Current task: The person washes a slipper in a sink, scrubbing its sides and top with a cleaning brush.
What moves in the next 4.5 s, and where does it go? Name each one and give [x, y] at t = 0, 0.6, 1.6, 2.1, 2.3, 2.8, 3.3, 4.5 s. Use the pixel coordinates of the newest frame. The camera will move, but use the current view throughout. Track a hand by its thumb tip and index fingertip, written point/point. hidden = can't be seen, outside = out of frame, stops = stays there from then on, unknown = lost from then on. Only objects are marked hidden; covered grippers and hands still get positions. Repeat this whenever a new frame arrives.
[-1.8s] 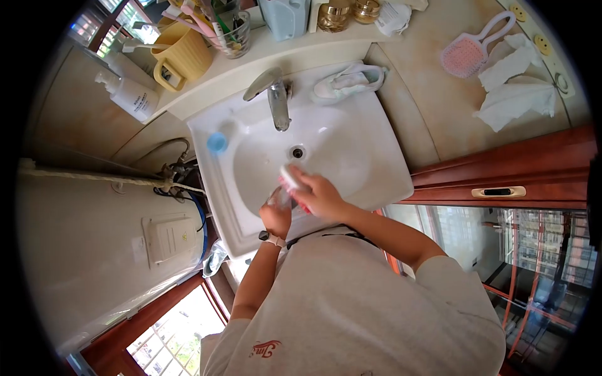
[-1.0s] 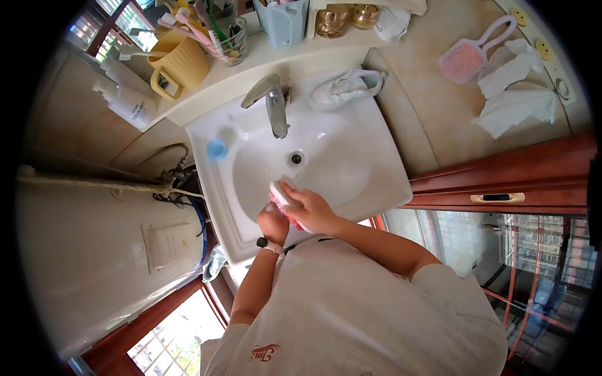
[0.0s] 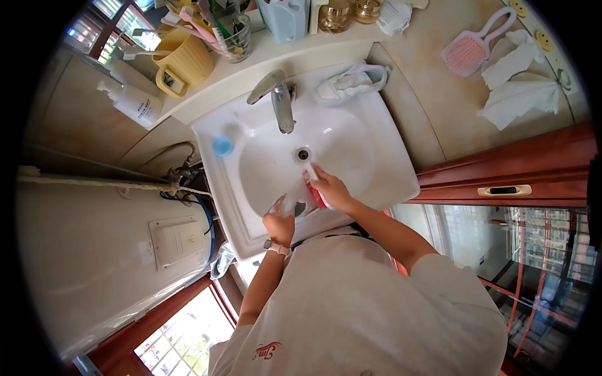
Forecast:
light blue slipper with cartoon cat: [296, 198] [286, 194] [303, 190] [294, 195] [292, 195] [289, 177] [302, 179] [306, 189]
white scrub brush with red bristles: [315, 186] [295, 184] [286, 194] [313, 167] [296, 182] [327, 152] [323, 173] [340, 179]
left hand: [288, 201]/[280, 193] [284, 201]/[278, 195] [279, 202]/[275, 198] [276, 202]/[267, 197] [277, 201]/[267, 195] [275, 198]/[274, 197] [302, 202]/[303, 203] [327, 184]/[306, 170]
right hand: [304, 186]/[303, 173] [292, 199]/[291, 177] [297, 195]/[297, 173] [305, 184]/[305, 165] [298, 193]/[293, 173] [322, 151]/[330, 136] [318, 196]/[330, 159] [335, 190]/[350, 167]

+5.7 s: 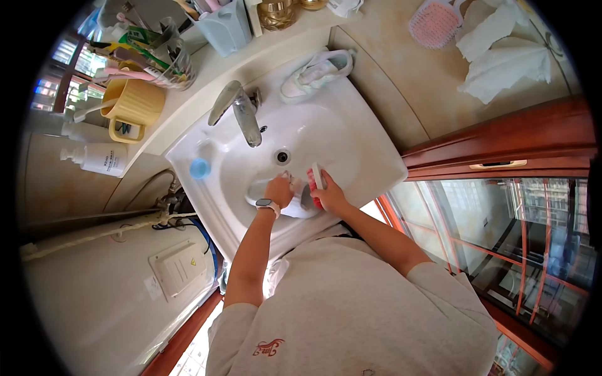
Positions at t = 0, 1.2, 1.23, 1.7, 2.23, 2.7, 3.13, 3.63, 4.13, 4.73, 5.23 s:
light blue slipper with cartoon cat: [287, 196] [287, 210] [287, 210] [284, 200] [284, 172] [276, 177] [273, 185] [275, 182] [288, 177] [320, 185] [317, 189]
white scrub brush with red bristles: [316, 185] [302, 195] [301, 195] [301, 191] [308, 151] [298, 170] [300, 162] [299, 161] [320, 161] [352, 166] [352, 180]
left hand: [296, 182]/[289, 180] [285, 193]/[268, 194] [282, 190]/[266, 196] [280, 176]/[283, 179] [293, 173]/[294, 164] [291, 180]/[294, 174] [295, 189]/[295, 187] [284, 196]/[286, 191] [284, 184]/[284, 174] [328, 171]/[328, 169] [330, 189]/[330, 180]
right hand: [312, 193]/[323, 168] [299, 195]/[310, 178] [299, 195]/[309, 177] [299, 184]/[301, 175] [305, 167]/[313, 143] [301, 184]/[303, 157] [301, 184]/[301, 155] [297, 188]/[294, 159] [320, 178]/[324, 150] [348, 181]/[356, 160] [353, 192]/[360, 174]

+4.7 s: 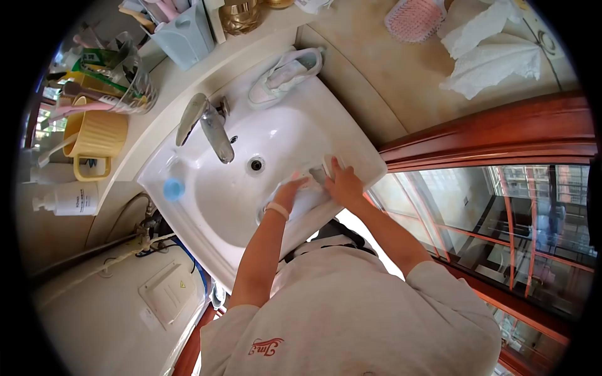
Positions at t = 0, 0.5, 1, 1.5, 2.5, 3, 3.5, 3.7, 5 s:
light blue slipper with cartoon cat: [299, 192] [296, 195] [295, 197] [297, 199] [303, 199] [303, 196] [274, 191] [278, 194] [268, 206]
white scrub brush with red bristles: [330, 169] [331, 183] [329, 178] [333, 184] [334, 183] [354, 172] [322, 165] [322, 167] [295, 189]
left hand: [306, 177]/[305, 174] [309, 194]/[309, 184] [312, 188]/[309, 187] [317, 200]/[307, 194] [298, 194]/[315, 179] [304, 198]/[302, 185] [303, 206]/[296, 196] [303, 212]/[297, 208] [295, 199]/[286, 191]
right hand: [327, 185]/[334, 162] [334, 196]/[339, 176] [331, 189]/[335, 168] [336, 196]/[337, 172] [333, 194]/[334, 173] [349, 169]/[361, 148] [327, 164]/[314, 153] [324, 165]/[312, 159] [291, 198]/[284, 174]

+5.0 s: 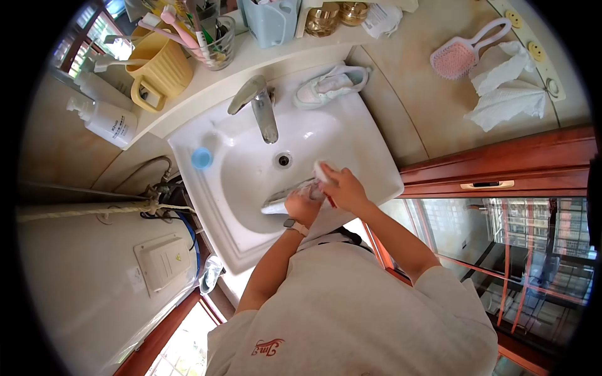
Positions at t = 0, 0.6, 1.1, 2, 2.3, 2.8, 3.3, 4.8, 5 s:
light blue slipper with cartoon cat: [293, 196] [294, 196] [291, 194] [286, 177] [291, 160] [294, 182] [304, 188] [310, 191] [307, 192]
white scrub brush with red bristles: [325, 182] [333, 176] [316, 177] [323, 183] [323, 169] [318, 174] [313, 182] [333, 187] [318, 185]
left hand: [319, 195]/[313, 186] [314, 196]/[308, 186] [311, 190]/[304, 182] [267, 183]/[253, 179] [291, 182]/[281, 154] [295, 185]/[293, 181] [301, 186]/[293, 176] [306, 185]/[298, 170] [301, 188]/[295, 173]
right hand: [320, 189]/[318, 167] [328, 179]/[327, 161] [311, 179]/[309, 157] [331, 193]/[326, 172] [332, 181]/[325, 165] [333, 180]/[320, 170] [320, 193]/[312, 182] [342, 195]/[342, 190] [321, 195]/[321, 187]

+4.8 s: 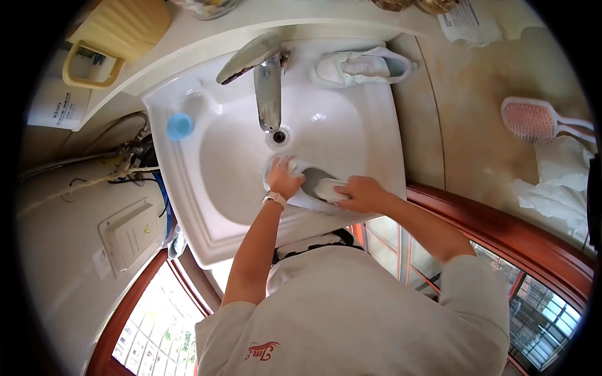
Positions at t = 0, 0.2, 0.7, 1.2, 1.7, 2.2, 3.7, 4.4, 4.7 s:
light blue slipper with cartoon cat: [304, 185] [300, 185] [306, 187] [306, 187] [304, 185] [299, 186] [286, 178] [291, 181] [275, 173]
white scrub brush with red bristles: [332, 190] [314, 184] [349, 198] [330, 194] [321, 185] [311, 181] [302, 175] [314, 179] [306, 179]
left hand: [300, 177]/[294, 157] [294, 178]/[290, 159] [297, 174]/[292, 156] [300, 177]/[290, 159] [300, 174]/[290, 158] [295, 172]/[275, 157] [289, 178]/[254, 159] [263, 169]/[266, 170] [242, 165]/[246, 167]
right hand: [340, 204]/[341, 195] [316, 197]/[318, 186] [347, 200]/[353, 203] [340, 206]/[338, 199] [330, 202]/[328, 192] [312, 182]/[326, 173] [295, 187]/[312, 178] [302, 174]/[306, 179] [299, 184]/[307, 176]

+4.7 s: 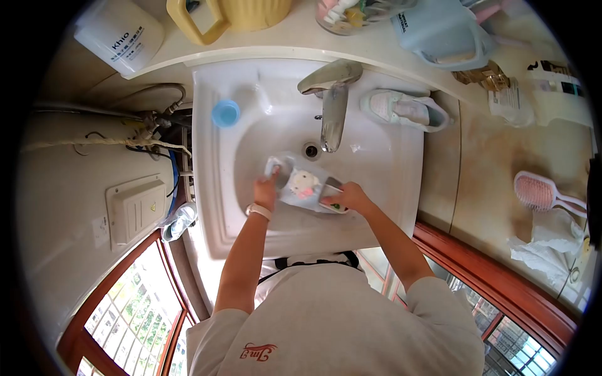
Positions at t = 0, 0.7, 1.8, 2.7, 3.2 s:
light blue slipper with cartoon cat: [303, 185] [286, 167] [326, 181] [304, 179] [309, 178]
white scrub brush with red bristles: [333, 198] [343, 186] [340, 211] [326, 218] [333, 214]
left hand: [273, 169]/[275, 172] [255, 163]/[256, 169] [302, 189]/[302, 188] [305, 226]/[311, 221] [305, 223]/[315, 220]
right hand: [326, 202]/[333, 196] [341, 194]/[352, 197] [332, 235]/[339, 214] [326, 229]/[329, 217] [326, 226]/[333, 207]

